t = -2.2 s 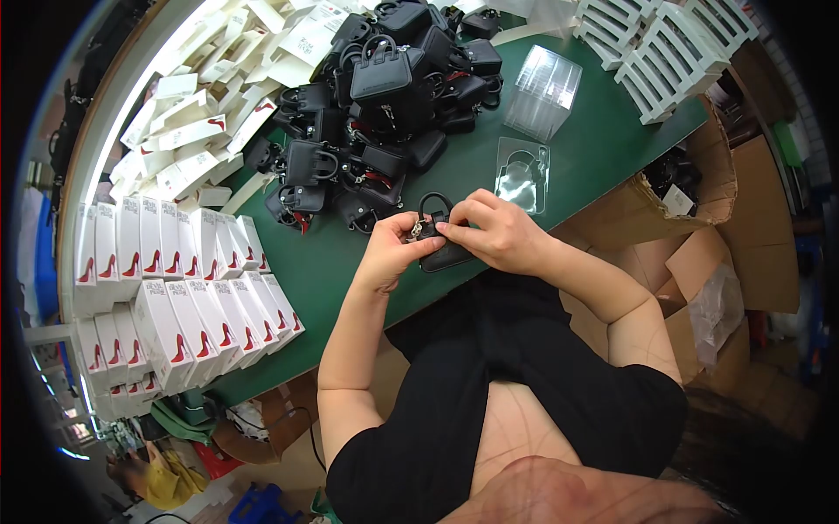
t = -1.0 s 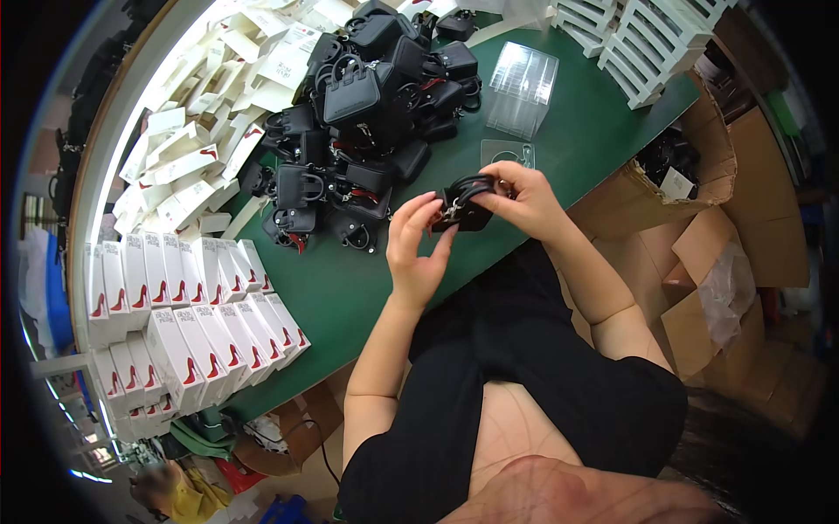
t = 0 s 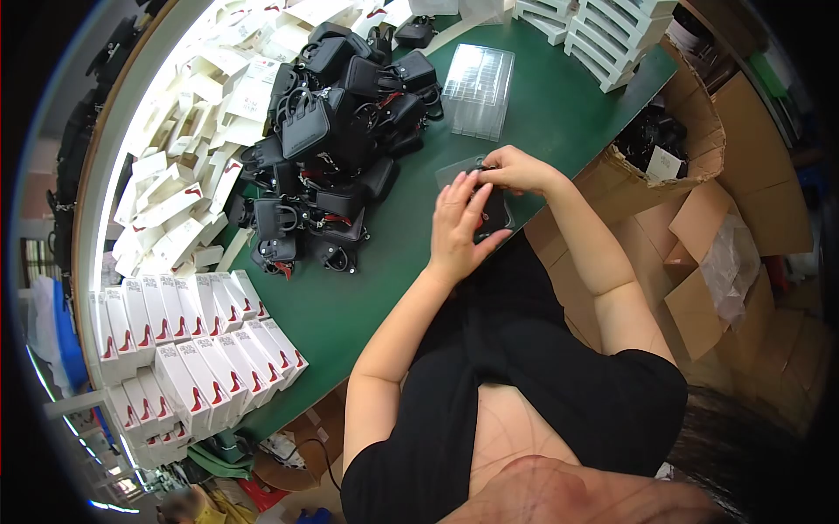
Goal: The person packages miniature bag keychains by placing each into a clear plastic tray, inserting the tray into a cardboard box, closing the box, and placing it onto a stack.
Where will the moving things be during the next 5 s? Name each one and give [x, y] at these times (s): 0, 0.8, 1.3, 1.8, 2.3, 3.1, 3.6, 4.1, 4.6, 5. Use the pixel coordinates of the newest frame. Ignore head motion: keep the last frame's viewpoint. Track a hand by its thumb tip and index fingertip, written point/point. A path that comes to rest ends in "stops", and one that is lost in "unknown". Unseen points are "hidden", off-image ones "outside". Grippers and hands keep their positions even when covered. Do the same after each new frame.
black miniature bag keychain: [489, 210] [491, 214] [491, 211] [486, 209] [482, 211] [485, 218] [486, 214] [479, 216] [476, 221] [445, 234]
clear plastic tray: [472, 191] [473, 194] [474, 195] [473, 196] [472, 199] [479, 203] [477, 198] [477, 198] [467, 200] [432, 209]
white box with red shoe print: [254, 86] [254, 86] [254, 86] [254, 86] [254, 86] [260, 88] [254, 160] [396, 259] [402, 258] [404, 267]
left hand: [495, 223]/[485, 187] [497, 232]/[484, 193] [494, 234]/[489, 198] [486, 241]/[489, 212] [475, 255]/[478, 226] [259, 117]/[258, 117] [232, 193]/[224, 184] [390, 224]/[400, 227] [392, 274]/[372, 257] [421, 276]/[361, 255]
right hand: [478, 181]/[484, 183] [473, 181]/[477, 174] [492, 174]/[492, 169] [485, 172]/[486, 167] [484, 173]/[482, 166] [475, 190]/[486, 154] [479, 178]/[482, 153] [482, 181]/[483, 155] [472, 186]/[474, 159] [452, 217]/[456, 179]

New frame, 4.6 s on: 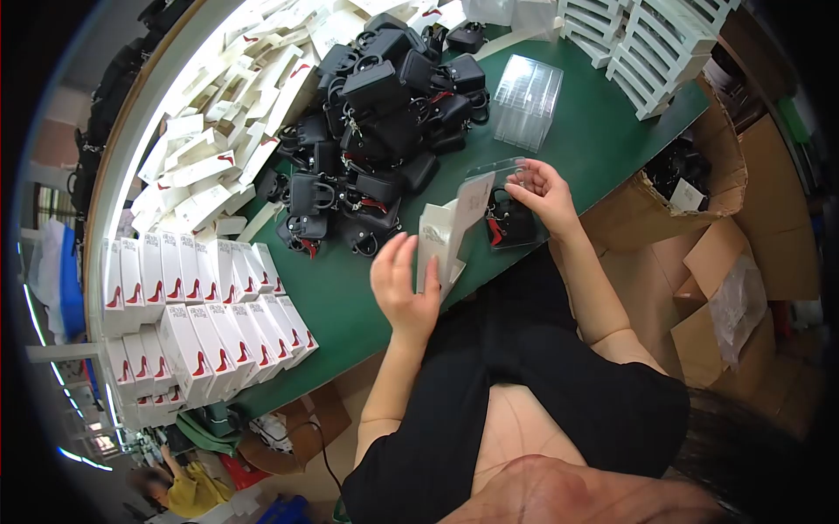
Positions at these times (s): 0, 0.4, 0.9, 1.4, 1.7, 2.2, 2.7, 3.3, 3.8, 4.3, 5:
black miniature bag keychain: [511, 223] [486, 229] [451, 205] [413, 250] [426, 260] hidden hidden hidden hidden hidden hidden
clear plastic tray: [505, 202] [476, 203] [458, 175] [406, 229] [426, 234] hidden hidden hidden hidden hidden hidden
white box with red shoe print: [443, 245] [442, 255] [416, 261] [423, 261] [424, 244] [430, 261] [428, 257] [429, 258] [432, 254] [442, 260] [165, 356]
left hand: [429, 261]/[412, 240] [454, 268]/[400, 238] [451, 276]/[382, 254] [465, 261]/[391, 247] [461, 262]/[390, 245] [427, 275]/[405, 253] [408, 263]/[402, 243] [404, 262]/[406, 250] [403, 252]/[400, 241] [432, 298]/[405, 268] [181, 357]/[168, 348]
right hand: [512, 189]/[516, 164] [495, 213]/[503, 178] [476, 207]/[498, 152] [443, 248]/[436, 204] [446, 258]/[445, 222] [447, 256]/[434, 234] [441, 248]/[433, 238] [441, 247]/[433, 242] [444, 240]/[441, 230] [453, 214]/[449, 209] [511, 173]/[505, 172]

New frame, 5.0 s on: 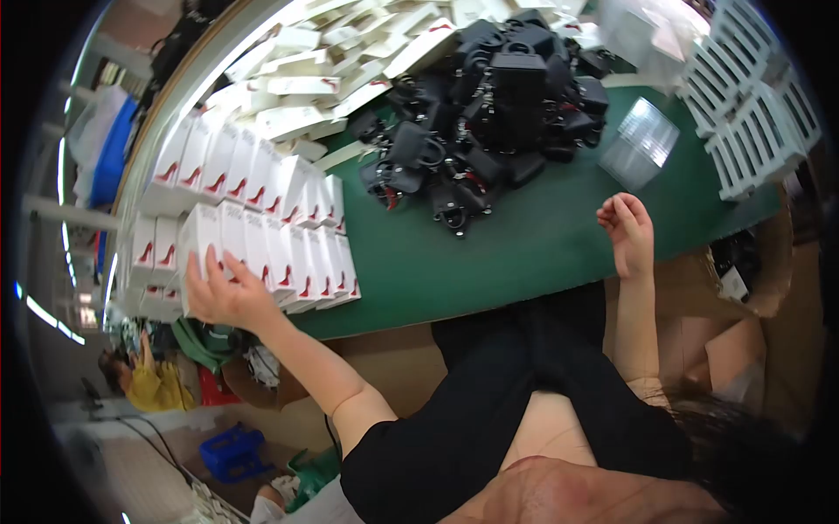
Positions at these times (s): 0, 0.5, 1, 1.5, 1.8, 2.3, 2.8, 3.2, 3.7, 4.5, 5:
clear plastic tray: hidden [656, 131] [653, 137] [641, 180] [621, 201] stops
black miniature bag keychain: [484, 166] [484, 166] [484, 166] [484, 166] [484, 166] [484, 164] [528, 183] [511, 211] [528, 239] [529, 211] [545, 230]
left hand: [221, 259]/[210, 244] [386, 183]/[389, 170] [633, 134]/[632, 138] [611, 193]/[613, 195] [590, 235]/[593, 233] [509, 253]/[512, 244] [461, 217]/[457, 200] [519, 236]/[499, 181] [530, 262]/[518, 204] [546, 245]/[523, 201] [523, 222]/[516, 198]
right hand: [620, 202]/[613, 198] [669, 163]/[668, 153] [647, 148]/[652, 130] [648, 149]/[650, 130] [647, 144]/[652, 130] [492, 175]/[495, 149] [548, 213]/[547, 171] [539, 243]/[529, 202] [562, 221]/[557, 209] [531, 232]/[538, 206] [563, 232]/[559, 190]

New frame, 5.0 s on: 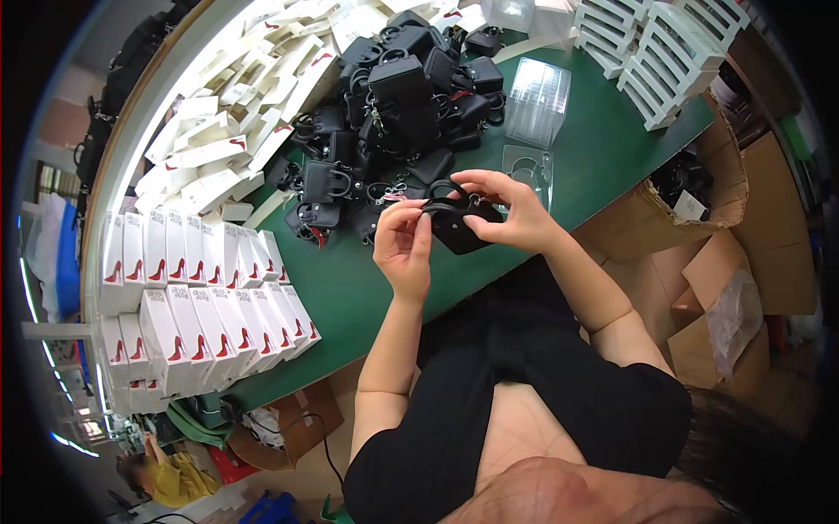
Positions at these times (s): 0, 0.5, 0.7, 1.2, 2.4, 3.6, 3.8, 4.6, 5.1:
black miniature bag keychain: [460, 224] [468, 204] [466, 210] [458, 218] [463, 229] [492, 218] [502, 218] [533, 196] [533, 189]
left hand: [431, 224]/[416, 204] [440, 220]/[425, 199] [451, 213]/[437, 187] [464, 224]/[455, 198] [455, 220]/[459, 205] [483, 232]/[477, 215] [493, 230]/[485, 210] [526, 227]/[507, 189] [539, 216]/[540, 175]
right hand: [476, 221]/[459, 181] [478, 208]/[475, 164] [480, 212]/[474, 164] [477, 204]/[475, 186] [478, 219]/[473, 213] [499, 212]/[502, 191] [507, 216]/[511, 194] [536, 168]/[535, 165] [539, 166]/[542, 169]

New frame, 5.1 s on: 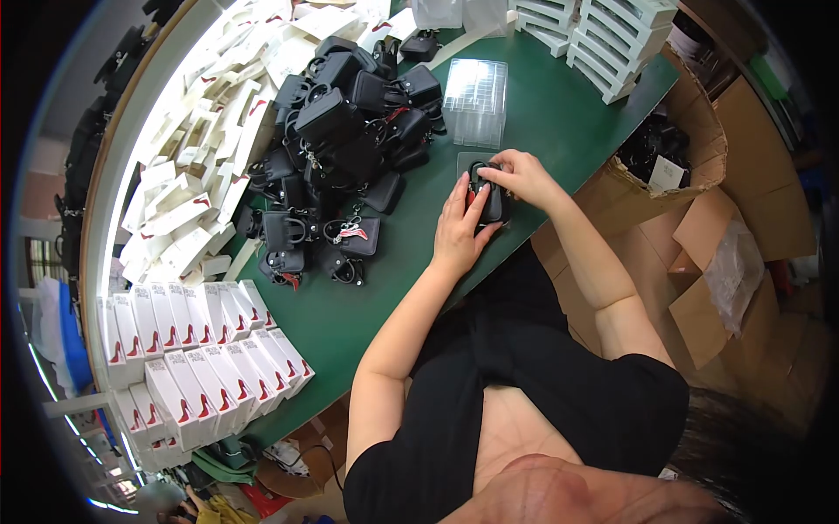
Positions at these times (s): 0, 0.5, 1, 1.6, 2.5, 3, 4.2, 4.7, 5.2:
clear plastic tray: [480, 182] [484, 174] [488, 171] [486, 171] [483, 179] [479, 175] [463, 210] [465, 200] [415, 206]
black miniature bag keychain: [486, 199] [489, 195] [485, 188] [481, 186] [482, 193] [486, 197] [475, 220] [477, 205] [437, 215]
white box with red shoe print: [252, 135] [252, 135] [252, 135] [252, 135] [252, 135] [252, 135] [256, 132] [336, 233] [426, 242]
left hand: [497, 225]/[488, 185] [506, 215]/[502, 180] [507, 204]/[501, 170] [505, 203]/[493, 175] [517, 225]/[492, 180] [506, 224]/[486, 172] [226, 173]/[223, 173] [272, 266]/[261, 246] [435, 275]/[381, 248]
right hand: [486, 175]/[493, 176] [512, 195]/[506, 179] [516, 185]/[513, 177] [517, 178]/[516, 176] [504, 161]/[503, 161] [497, 165]/[503, 159] [491, 186]/[499, 164] [492, 171]/[502, 149] [450, 207]/[469, 173]

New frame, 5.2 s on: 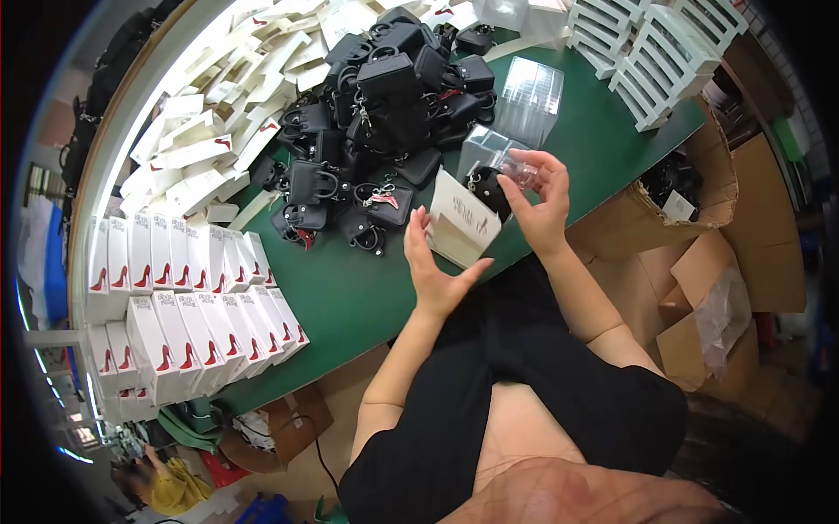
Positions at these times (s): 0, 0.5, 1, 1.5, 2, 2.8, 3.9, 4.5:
clear plastic tray: [496, 166] [490, 154] [456, 175] [459, 211] hidden hidden hidden hidden
black miniature bag keychain: [490, 190] [487, 178] [452, 206] [452, 245] hidden hidden hidden hidden
white box with red shoe print: [460, 220] [436, 226] [438, 227] [457, 226] [451, 244] [449, 237] [460, 252] [133, 376]
left hand: [472, 250]/[426, 212] [481, 257]/[416, 214] [481, 226]/[407, 214] [484, 246]/[412, 222] [445, 259]/[424, 232] [427, 240]/[425, 223] [446, 270]/[433, 244] [173, 390]/[143, 408]
right hand: [504, 184]/[530, 156] [504, 172]/[537, 134] [465, 204]/[495, 168] [468, 248]/[468, 207] [455, 252]/[446, 222] [459, 230]/[454, 224] [477, 218]/[477, 206] [490, 176]/[479, 174]

